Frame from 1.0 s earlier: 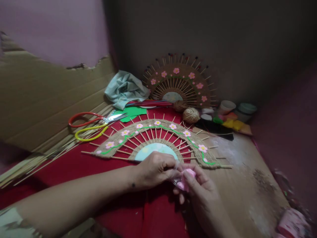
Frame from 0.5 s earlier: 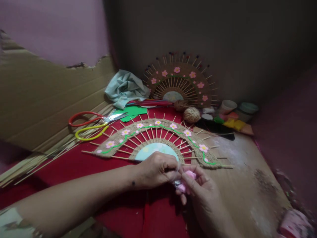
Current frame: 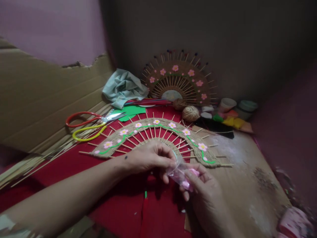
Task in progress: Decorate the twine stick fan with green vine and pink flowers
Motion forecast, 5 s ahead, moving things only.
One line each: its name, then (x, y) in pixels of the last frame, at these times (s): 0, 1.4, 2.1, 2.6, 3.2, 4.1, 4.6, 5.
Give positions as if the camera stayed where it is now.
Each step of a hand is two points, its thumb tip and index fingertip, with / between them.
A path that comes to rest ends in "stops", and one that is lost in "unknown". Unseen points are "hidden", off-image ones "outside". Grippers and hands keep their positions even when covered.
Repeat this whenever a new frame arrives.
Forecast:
left hand: (177, 167)/(177, 169) (158, 121)/(157, 123) (161, 124)/(161, 127) (160, 127)/(158, 127) (160, 125)/(157, 125) (167, 120)/(169, 119) (166, 119)/(166, 119) (167, 119)/(166, 121)

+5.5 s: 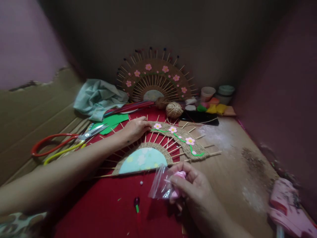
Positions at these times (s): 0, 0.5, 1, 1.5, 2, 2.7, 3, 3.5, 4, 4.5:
left hand: (150, 128)/(152, 129) (145, 127)/(149, 129) (147, 131)/(153, 129) (143, 131)/(151, 129) (147, 133)/(152, 132) (158, 168)/(161, 170) (166, 178)/(169, 170) (155, 175)/(163, 166) (152, 177)/(160, 174) (152, 176)/(159, 176)
right hand: (169, 177)/(169, 177) (170, 177)/(170, 177) (169, 176)/(169, 176) (170, 175)/(170, 176) (169, 176)/(170, 176) (172, 177)/(173, 176) (168, 178)/(171, 174) (163, 177)/(170, 175) (163, 176)/(167, 175) (160, 185)/(167, 179)

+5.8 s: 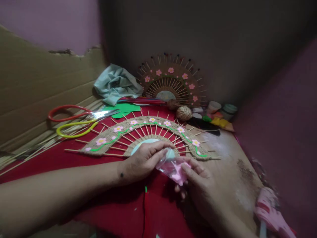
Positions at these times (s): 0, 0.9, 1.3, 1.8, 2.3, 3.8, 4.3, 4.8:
small clear zip bag of pink clay: (173, 169) (175, 180) (171, 179) (165, 181) (224, 130) (217, 126) stops
twine stick fan with green vine and pink flowers: (152, 135) (152, 135) (152, 135) (152, 135) (152, 135) (153, 126) (151, 135) (146, 123)
left hand: (166, 150)/(175, 150) (177, 167)/(172, 175) (175, 163)/(164, 169) (176, 169)/(166, 177) (177, 175)/(168, 181) (156, 214)/(153, 222) outside unknown
right hand: (181, 163)/(175, 161) (180, 163)/(180, 168) (181, 162)/(182, 172) (176, 167)/(177, 176) (233, 123)/(230, 125) (167, 136)/(162, 139) (163, 161)/(158, 163) (169, 167)/(157, 169)

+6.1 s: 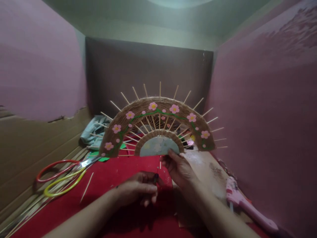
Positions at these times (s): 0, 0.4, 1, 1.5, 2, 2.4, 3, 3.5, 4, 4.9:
twine stick fan with green vine and pink flowers: (158, 131) (154, 133) (149, 137) (140, 142) (144, 144) (144, 144) (145, 147) stops
left hand: (158, 189)/(163, 189) (158, 196)/(161, 200) (152, 169)/(152, 162) (146, 162)/(148, 151) (150, 165)/(149, 152) (150, 167)/(150, 154) (152, 169)/(153, 155) (153, 169)/(154, 158) stops
right hand: (168, 151)/(167, 150) (166, 152)/(164, 151) (162, 158)/(158, 158) (168, 153)/(166, 137) (166, 150)/(173, 132) (181, 135)/(192, 114) (176, 134)/(191, 110) (176, 136)/(189, 112) (177, 139)/(184, 115) (175, 139)/(183, 116)

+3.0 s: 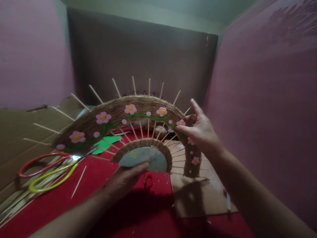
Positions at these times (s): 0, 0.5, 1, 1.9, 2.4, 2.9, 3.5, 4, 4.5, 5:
twine stick fan with green vine and pink flowers: (141, 139) (141, 139) (141, 139) (142, 140) (141, 140) (142, 138) (143, 138) (144, 139) (139, 132) (136, 129)
left hand: (149, 162)/(150, 147) (150, 162)/(151, 151) (150, 163)/(151, 148) (149, 163)/(151, 150) (149, 162)/(151, 148) (148, 161)/(147, 146) (148, 162)/(146, 149) (148, 163)/(146, 148) (139, 154)/(140, 143) (135, 149)/(137, 139)
right hand: (175, 125)/(192, 100) (175, 127)/(189, 102) (176, 130)/(183, 105) (174, 130)/(182, 107) (175, 125)/(181, 107) (182, 125)/(181, 113) (184, 119)/(183, 112) (179, 119)/(181, 110) (189, 127)/(186, 123) (158, 152)/(154, 150)

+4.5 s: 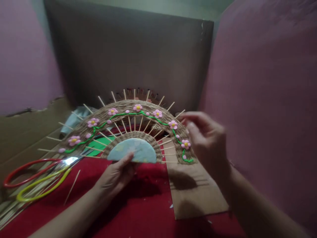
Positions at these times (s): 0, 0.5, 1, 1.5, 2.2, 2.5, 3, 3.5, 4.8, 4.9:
left hand: (133, 155)/(135, 143) (130, 150)/(131, 139) (133, 154)/(134, 142) (136, 157)/(137, 148) (139, 158)/(139, 151) (138, 158)/(138, 152) (133, 151)/(137, 148) (133, 153)/(138, 151) (135, 157)/(147, 160) (135, 156)/(147, 157)
right hand: (184, 124)/(180, 121) (152, 152)/(149, 150) (157, 153)/(153, 154) (160, 154)/(154, 156) (160, 154)/(154, 157) (160, 154)/(154, 157) (161, 153)/(155, 156) (161, 153)/(155, 155) (158, 158)/(151, 160) (158, 158)/(152, 159)

